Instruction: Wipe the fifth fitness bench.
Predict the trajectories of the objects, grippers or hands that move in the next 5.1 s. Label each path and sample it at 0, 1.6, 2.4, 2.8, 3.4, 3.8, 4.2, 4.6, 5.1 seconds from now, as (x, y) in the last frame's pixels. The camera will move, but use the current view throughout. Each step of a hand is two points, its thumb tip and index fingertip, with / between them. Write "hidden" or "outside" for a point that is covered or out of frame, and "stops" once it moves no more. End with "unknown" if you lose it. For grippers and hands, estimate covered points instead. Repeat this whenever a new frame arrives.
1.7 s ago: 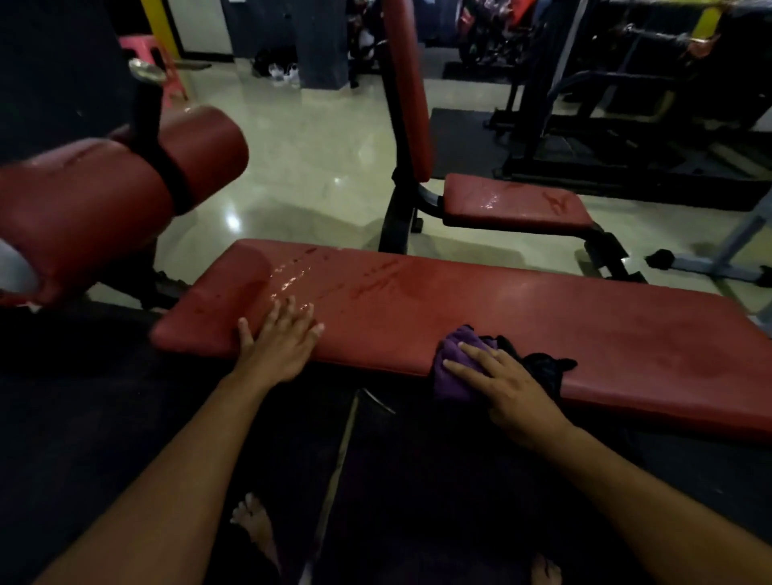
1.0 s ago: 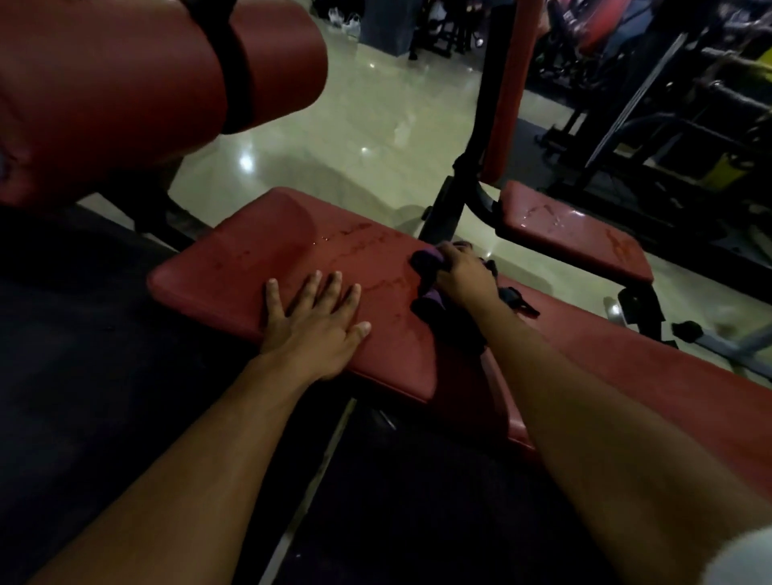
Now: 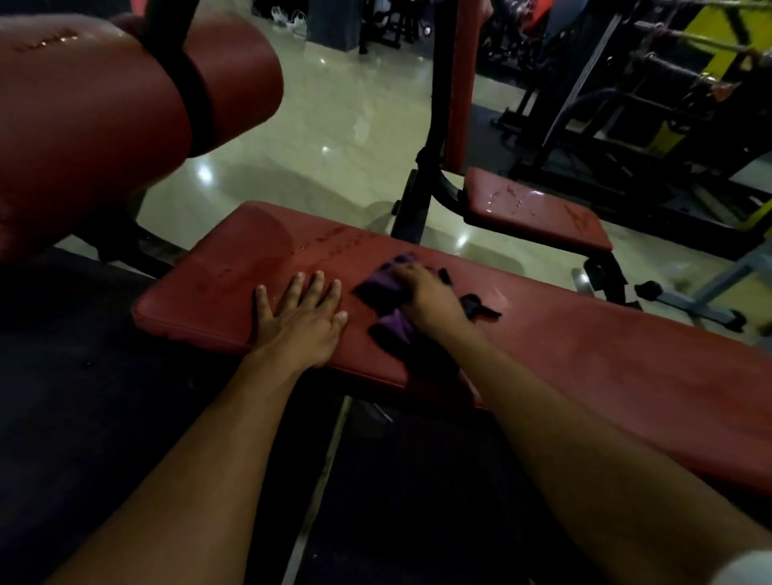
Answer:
purple and black cloth: (410, 311) (541, 409) (471, 380) (331, 315) (363, 310) (366, 296) (358, 286) (406, 292) (418, 326)
left hand: (342, 308)/(337, 276) (363, 322)/(357, 291) (312, 311)/(299, 280) (244, 304)/(224, 271) (253, 296)/(234, 263) (251, 295)/(232, 263) (249, 295)/(232, 264) (365, 271)/(358, 233) (384, 270)/(395, 257)
right hand: (401, 302)/(393, 273) (530, 460)/(496, 450) (480, 388)/(457, 330) (296, 333)/(292, 305) (354, 295)/(341, 269) (349, 276)/(339, 257) (360, 266)/(350, 240) (427, 253)/(410, 232) (428, 307)/(431, 287)

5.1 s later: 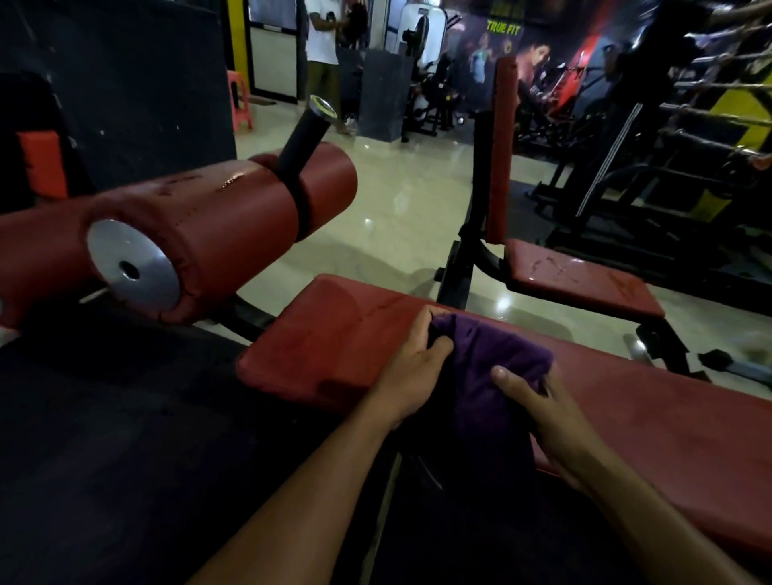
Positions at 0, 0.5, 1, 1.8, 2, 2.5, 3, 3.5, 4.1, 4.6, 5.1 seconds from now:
purple and black cloth: (480, 386) (485, 391) (485, 388) (470, 308) (389, 279) (453, 296) (419, 284) (336, 265) (312, 267) (503, 383) (419, 396)
left hand: (450, 337)/(458, 326) (461, 357)/(458, 319) (421, 320)/(410, 293) (389, 352)/(370, 317) (387, 354)/(367, 317) (377, 354)/(356, 318) (350, 357)/(328, 317) (341, 359)/(322, 318) (338, 358)/(319, 320) (334, 390)/(319, 354) (240, 265)/(255, 218)
right hand: (491, 369)/(489, 352) (488, 375)/(488, 351) (518, 328)/(504, 328) (431, 301)/(434, 303) (378, 285)/(388, 293) (440, 301)/(453, 307) (399, 286)/(411, 295) (333, 272)/(343, 278) (310, 268)/(312, 263) (516, 382)/(498, 365) (421, 411)/(428, 373)

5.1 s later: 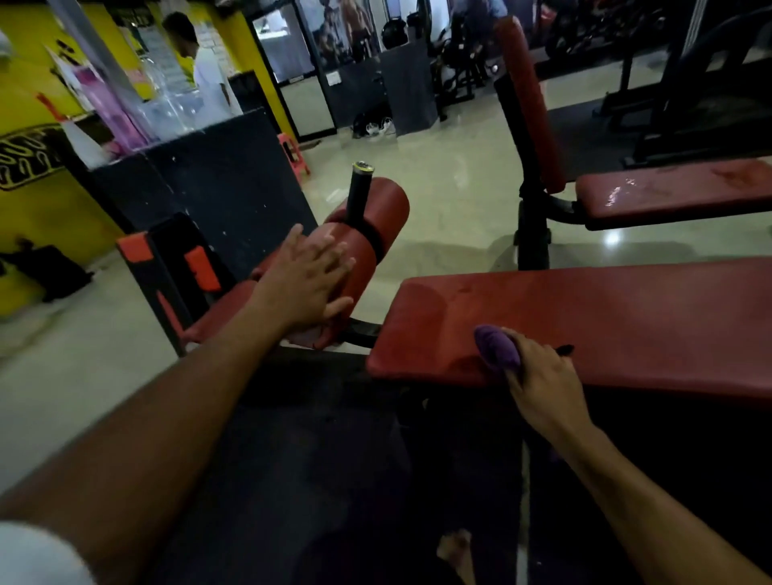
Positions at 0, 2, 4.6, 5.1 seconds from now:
purple and black cloth: (502, 350) (442, 323) hidden (407, 337)
left hand: (348, 297)/(346, 263) (334, 277)/(341, 271) unknown
right hand: (505, 360)/(505, 331) (425, 337)/(413, 320) unknown

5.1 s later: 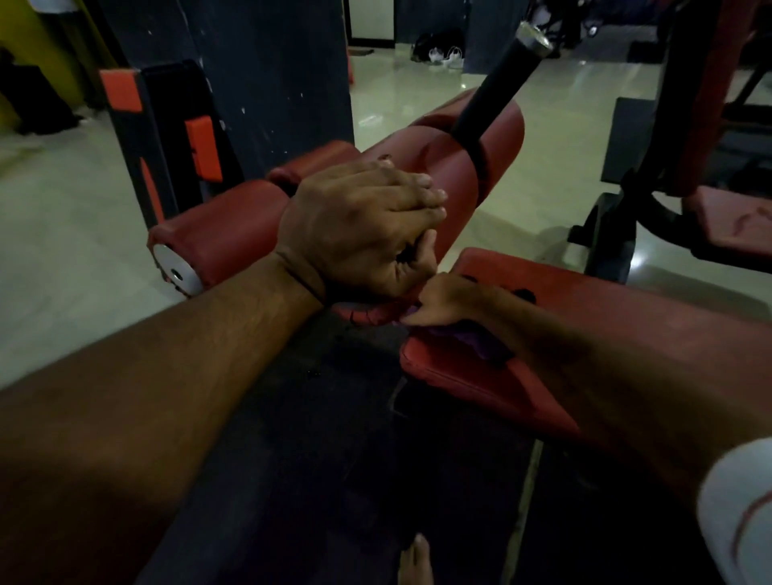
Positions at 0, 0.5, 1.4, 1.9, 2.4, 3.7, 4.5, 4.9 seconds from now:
purple and black cloth: (470, 335) (462, 489) (674, 579) outside outside (417, 380) (398, 437) (462, 452)
right hand: (398, 328)/(407, 321) (459, 433)/(459, 430) (696, 582)/(688, 537) outside outside (382, 378)/(422, 365) (376, 381)/(367, 359) (479, 395)/(486, 381)

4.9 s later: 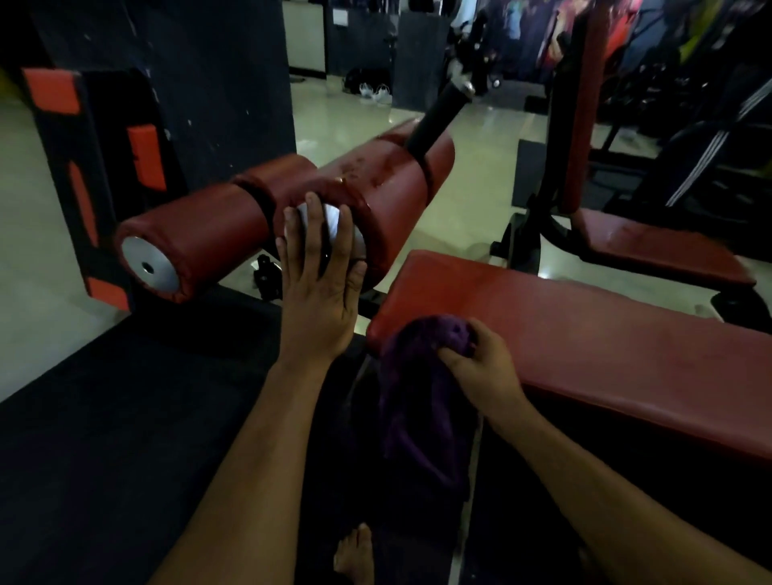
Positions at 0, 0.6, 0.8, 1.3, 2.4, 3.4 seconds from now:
purple and black cloth: (427, 392) (391, 219) (404, 189) (377, 225) (385, 308) (372, 166)
left hand: (358, 258)/(335, 207) (354, 260)/(312, 204) (354, 260)/(313, 204) (353, 264)/(311, 206) (340, 255)/(315, 202) (226, 236)/(209, 197)
right hand: (437, 347)/(442, 334) (328, 167)/(324, 161) (354, 136)/(353, 147) (352, 183)/(345, 169) (410, 248)/(410, 244) (293, 185)/(290, 192)

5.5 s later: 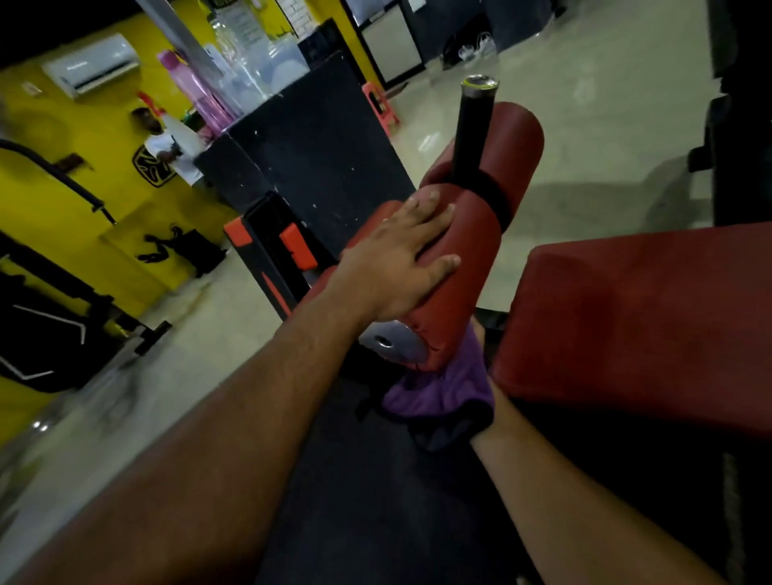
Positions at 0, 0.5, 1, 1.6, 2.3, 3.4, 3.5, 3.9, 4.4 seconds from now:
purple and black cloth: hidden hidden (658, 216) (462, 150) (496, 117) (509, 157) (543, 157) (524, 124) (539, 155)
left hand: (456, 253)/(451, 199) (456, 252)/(450, 201) (449, 185)/(430, 165) (454, 199)/(414, 178) (458, 203)/(421, 191) (435, 188)/(423, 189) (432, 175)/(422, 183) (478, 116)/(460, 118) (479, 124)/(461, 123)

